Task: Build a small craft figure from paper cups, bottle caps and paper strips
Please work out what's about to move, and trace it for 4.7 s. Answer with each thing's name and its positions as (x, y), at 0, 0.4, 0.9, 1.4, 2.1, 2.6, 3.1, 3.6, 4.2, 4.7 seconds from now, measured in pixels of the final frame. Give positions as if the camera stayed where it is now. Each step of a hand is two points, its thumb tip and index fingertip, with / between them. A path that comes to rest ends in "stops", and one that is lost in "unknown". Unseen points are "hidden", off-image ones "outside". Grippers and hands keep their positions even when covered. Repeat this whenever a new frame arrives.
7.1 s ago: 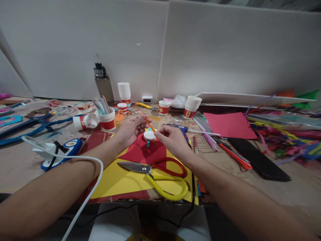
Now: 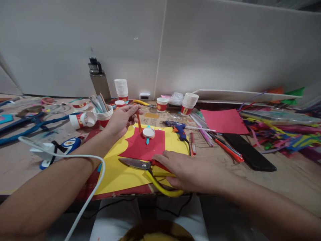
orange paper strip: (139, 122) (135, 120) (137, 124) (140, 129) hidden hidden (139, 129) (141, 135) stops
scissors with red and yellow handles: (150, 167) (157, 168) (172, 120) (182, 127) (178, 127) (177, 128) (182, 125) (177, 134) (175, 135) (176, 136)
left hand: (138, 105)/(141, 107) (133, 105)/(136, 106) (141, 111)/(142, 114) (147, 116)/(148, 119) (146, 132)/(147, 133) (145, 134)/(147, 135) (146, 116)/(145, 120) (149, 120)/(149, 124) (148, 122)/(149, 126) (149, 123)/(150, 128)
right hand: (169, 180)/(156, 166) (174, 174)/(160, 159) (167, 135)/(165, 118) (172, 138)/(166, 126) (170, 137)/(169, 126) (170, 136)/(169, 125) (175, 134)/(171, 125) (171, 139)/(175, 144) (174, 140)/(182, 151) (173, 141)/(181, 152)

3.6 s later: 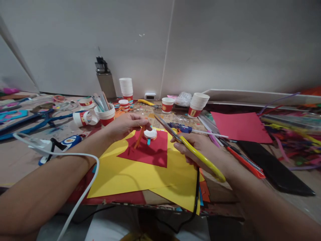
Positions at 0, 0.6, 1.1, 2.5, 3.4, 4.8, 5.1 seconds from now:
orange paper strip: (140, 137) (141, 137) (142, 136) (141, 136) (135, 136) (147, 147) (148, 150)
scissors with red and yellow handles: (180, 139) (177, 140) (177, 142) (175, 145) (177, 141) (158, 159) (158, 159)
left hand: (149, 121)/(149, 126) (148, 123)/(149, 128) (149, 124)/(150, 130) (151, 128)/(152, 133) (149, 122)/(147, 128) (159, 130)/(159, 138) (163, 133)/(161, 140)
right hand: (172, 145)/(177, 150) (175, 146)/(184, 160) (174, 147)/(183, 160) (172, 149)/(191, 172) (169, 147)/(181, 157) (158, 129)/(157, 131) (160, 131)/(159, 133)

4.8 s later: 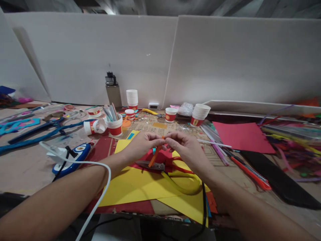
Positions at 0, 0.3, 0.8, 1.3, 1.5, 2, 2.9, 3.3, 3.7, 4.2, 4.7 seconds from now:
orange paper strip: (154, 156) (156, 159) (155, 159) (154, 160) (155, 160) (155, 161) (155, 157) (160, 153) (163, 148) (166, 141) (168, 145)
left hand: (167, 140)/(166, 148) (170, 143)/(167, 150) (170, 144)/(167, 151) (169, 144)/(167, 151) (169, 145)/(166, 152) (169, 146)/(167, 153) (169, 143)/(167, 150) (169, 146)/(167, 151) (168, 147)/(166, 150) (167, 142)/(165, 147) (159, 143)/(162, 140)
right hand: (166, 139)/(164, 141) (167, 141)/(166, 142) (167, 141)/(166, 143) (167, 141)/(166, 143) (166, 142)/(166, 144) (167, 142)/(166, 144) (166, 141)/(165, 144) (170, 138)/(170, 141) (172, 136)/(172, 140) (172, 138)/(171, 139) (166, 141)/(172, 150)

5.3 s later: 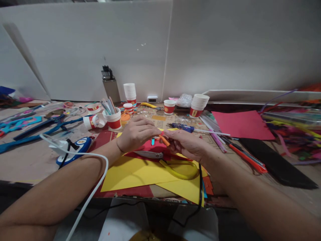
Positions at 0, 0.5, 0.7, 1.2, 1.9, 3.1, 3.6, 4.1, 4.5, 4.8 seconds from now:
orange paper strip: (165, 140) (163, 140) (164, 137) (163, 130) (164, 130) (165, 127) stops
left hand: (157, 135)/(161, 134) (160, 135)/(161, 133) (160, 132)/(160, 133) (164, 132)/(162, 136) (165, 131)/(165, 132) (168, 135)/(167, 133) (168, 133)/(167, 131) (170, 137)/(169, 136) stops
right hand: (161, 132)/(167, 140) (161, 137)/(168, 142) (163, 133)/(167, 137) (164, 129)/(167, 135) (165, 128)/(165, 132) (165, 129)/(165, 133) (165, 128)/(166, 126) (164, 131)/(166, 131) (164, 131)/(163, 129) (164, 130)/(165, 131)

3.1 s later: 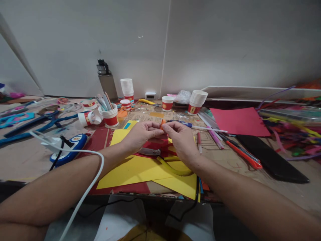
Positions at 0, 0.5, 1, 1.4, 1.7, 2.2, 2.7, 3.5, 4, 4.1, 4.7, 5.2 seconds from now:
left hand: (166, 131)/(165, 129) (165, 130)/(165, 128) (167, 133)/(166, 132) (164, 132)/(164, 132) (165, 133)/(165, 133) (166, 134)/(166, 134) (164, 136)/(164, 137) (162, 137)/(163, 140) (164, 130)/(166, 126) (165, 131)/(166, 129) (161, 126)/(159, 128) (142, 108)/(141, 110)
right hand: (163, 125)/(162, 130) (163, 124)/(164, 122) (161, 127)/(163, 127) (161, 127)/(160, 125) (161, 126)/(162, 127) (162, 125)/(163, 127) (162, 126)/(164, 129) (165, 124)/(166, 128) (165, 124)/(166, 128) (164, 125)/(165, 129) (165, 127)/(163, 128) (176, 161)/(166, 153)

